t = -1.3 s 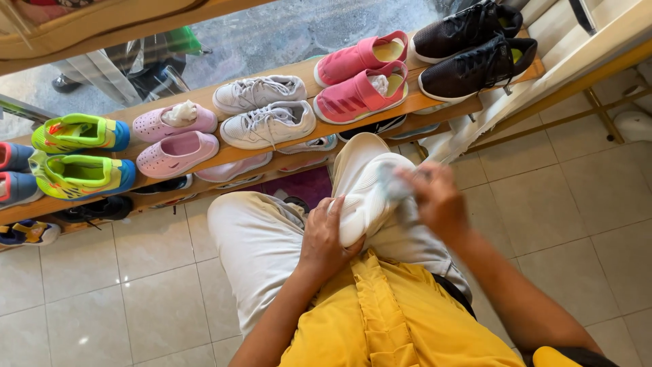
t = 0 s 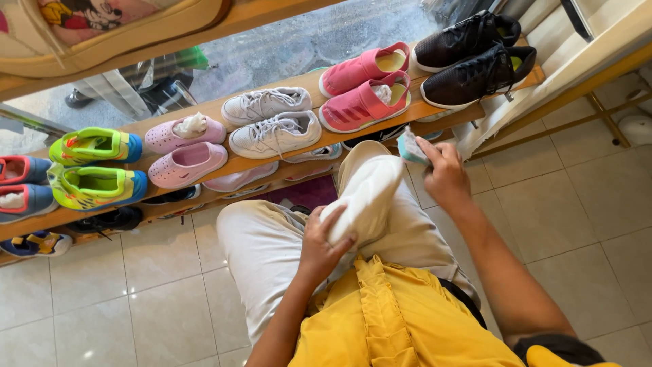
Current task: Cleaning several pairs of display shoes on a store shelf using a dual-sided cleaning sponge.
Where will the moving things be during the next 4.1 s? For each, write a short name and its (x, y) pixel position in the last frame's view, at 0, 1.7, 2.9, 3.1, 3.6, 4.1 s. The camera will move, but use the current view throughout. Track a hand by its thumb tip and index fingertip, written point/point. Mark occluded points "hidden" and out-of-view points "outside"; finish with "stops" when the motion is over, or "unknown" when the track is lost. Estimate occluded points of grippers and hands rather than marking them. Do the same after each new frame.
white sneaker: (365, 199) (332, 180) hidden hidden hidden hidden
teal dual-sided cleaning sponge: (412, 147) hidden hidden hidden outside hidden
left hand: (354, 233)/(344, 204) (360, 254)/(320, 184) unknown

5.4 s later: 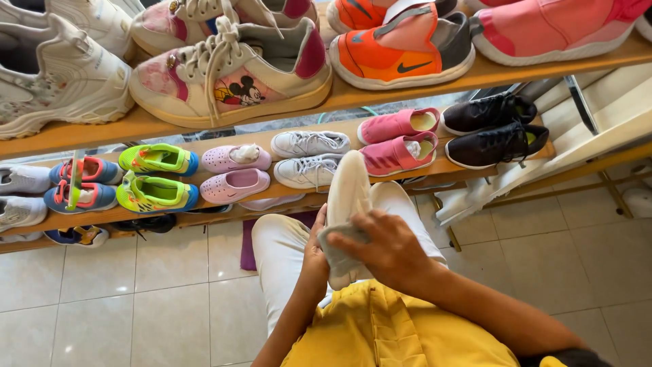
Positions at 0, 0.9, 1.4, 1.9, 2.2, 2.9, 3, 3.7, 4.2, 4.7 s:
white sneaker: (348, 209) (352, 238) (338, 228) (335, 235) (337, 236) (323, 236) (322, 225) (320, 226) (329, 232) (327, 224)
teal dual-sided cleaning sponge: (340, 248) (369, 163) (362, 193) (360, 191) (365, 178) (363, 194) (347, 247) (339, 258) (360, 195) (374, 193)
left hand: (342, 238)/(329, 204) (333, 255)/(341, 226) (309, 240)/(354, 231) (307, 246)/(351, 241) (308, 247)/(347, 245) (312, 244)/(345, 242) (306, 234)/(335, 228) (305, 219)/(330, 208) (330, 225)/(333, 211) (308, 225)/(344, 220)
right hand: (367, 235)/(350, 218) (378, 178)/(366, 157) (383, 191)/(370, 169) (380, 186)/(363, 167) (378, 183)/(362, 162) (376, 193)/(360, 179) (360, 224)/(344, 220) (352, 232)/(334, 227) (373, 198)/(351, 188) (385, 202)/(370, 184)

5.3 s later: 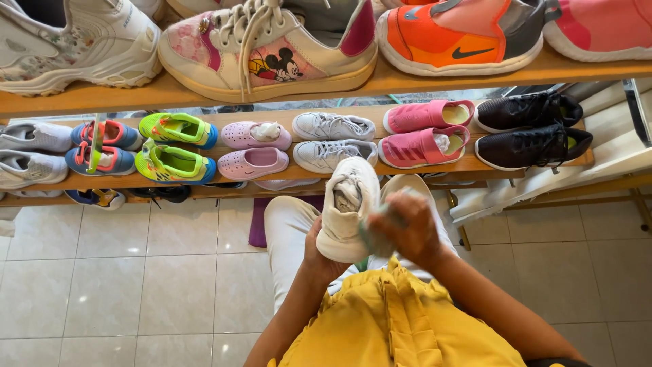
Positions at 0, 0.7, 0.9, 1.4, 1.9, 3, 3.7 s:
white sneaker: (348, 209) (354, 201) (359, 205) (357, 193) (364, 197) (373, 196) (368, 205)
teal dual-sided cleaning sponge: (377, 234) (370, 229) (376, 219) (350, 223) (345, 216) (349, 222) (418, 170)
left hand: (323, 214)/(359, 210) (349, 226)/(330, 192) (357, 235)/(337, 197) (357, 237)/(302, 199) (354, 238)/(314, 205) (361, 240)/(321, 206) (359, 243)/(321, 206)
right hand: (381, 231)/(372, 222) (385, 221)/(369, 208) (394, 210)/(377, 194) (370, 210)/(364, 198) (375, 198)/(359, 185) (379, 209)/(361, 193) (427, 184)/(423, 160)

